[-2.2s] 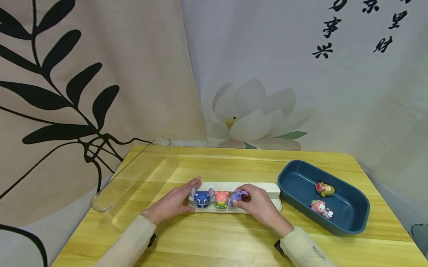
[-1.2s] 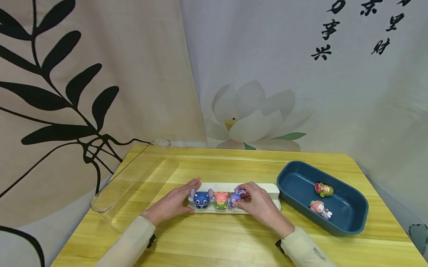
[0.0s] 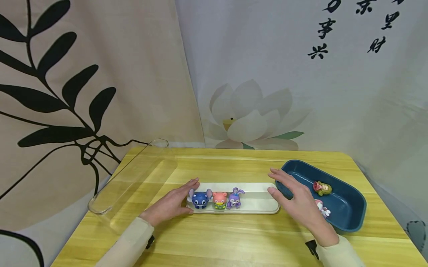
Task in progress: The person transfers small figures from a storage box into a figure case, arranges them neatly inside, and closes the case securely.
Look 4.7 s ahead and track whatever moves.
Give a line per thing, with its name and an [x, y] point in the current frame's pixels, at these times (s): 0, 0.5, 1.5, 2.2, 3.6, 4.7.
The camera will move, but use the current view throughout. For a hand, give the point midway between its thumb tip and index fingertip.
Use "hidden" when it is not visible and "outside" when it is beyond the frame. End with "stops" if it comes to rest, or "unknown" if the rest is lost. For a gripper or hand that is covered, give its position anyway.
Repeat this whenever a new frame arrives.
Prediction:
pink figure with green and white cap: [320, 208] [320, 208] [320, 208] [317, 206] [318, 204] [315, 194]
right hand: [264, 181] [293, 181] [311, 193] [308, 201] [309, 204] [308, 190]

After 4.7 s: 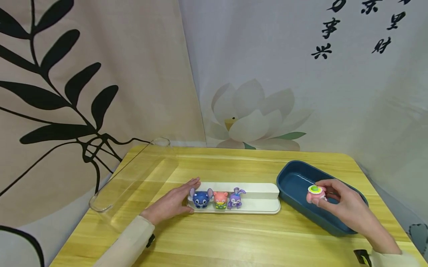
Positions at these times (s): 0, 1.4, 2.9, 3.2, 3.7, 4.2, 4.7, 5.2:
pink figure with green and white cap: [316, 195] [283, 193] [254, 198] stops
right hand: [310, 191] [276, 191] [246, 197] stops

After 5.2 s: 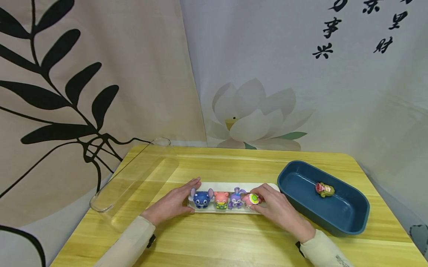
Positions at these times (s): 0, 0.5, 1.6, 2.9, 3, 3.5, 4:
right hand: [247, 200] [249, 199] [301, 184] [317, 186] [317, 187] [312, 191] [309, 191]

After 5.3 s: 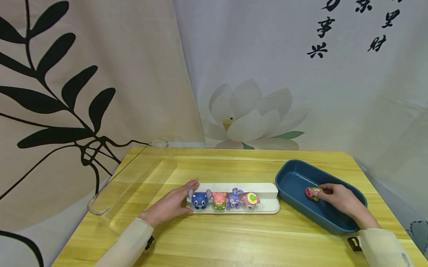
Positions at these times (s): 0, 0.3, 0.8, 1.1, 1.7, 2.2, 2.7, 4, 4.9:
brown-haired doll figure in pink dress: [314, 193] [314, 194] [316, 192] [316, 188] [306, 187] [290, 192] [279, 195] [267, 200] [266, 200]
right hand: [312, 190] [310, 193] [310, 189] [309, 186] [297, 184] [284, 189] [273, 193] [261, 200] [258, 200]

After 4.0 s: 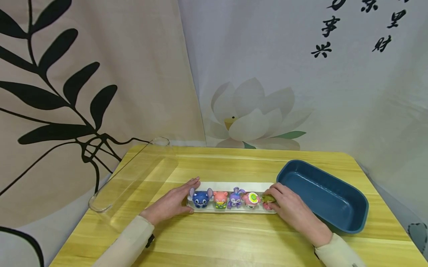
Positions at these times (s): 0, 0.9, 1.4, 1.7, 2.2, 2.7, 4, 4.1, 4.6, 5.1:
clear plastic case cover: [134, 181] [134, 181] [134, 181] [134, 181] [134, 181] [134, 181] [135, 169] [136, 167] [151, 156] [184, 158]
left hand: [193, 197] [193, 197] [192, 194] [181, 191] [148, 182] [108, 183] [105, 181] [105, 179] [113, 171] [140, 166]
right hand: [262, 200] [259, 200] [268, 192] [270, 188] [264, 187] [252, 187] [237, 187] [239, 186] [246, 173] [257, 162]

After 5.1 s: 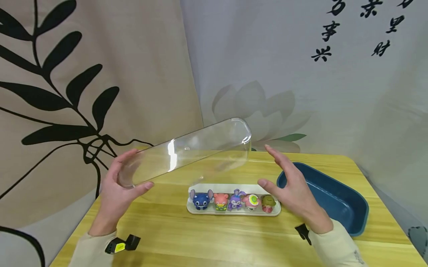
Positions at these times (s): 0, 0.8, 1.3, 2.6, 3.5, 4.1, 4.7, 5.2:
clear plastic case cover: [185, 159] [222, 174] [233, 181] [236, 188] [235, 185] [236, 184] [235, 185] [233, 188]
left hand: [142, 167] [174, 172] [185, 176] [192, 182] [195, 176] [196, 175] [195, 177] [194, 180]
right hand: [258, 164] [272, 169] [278, 176] [277, 186] [273, 180] [273, 177] [273, 178] [270, 179]

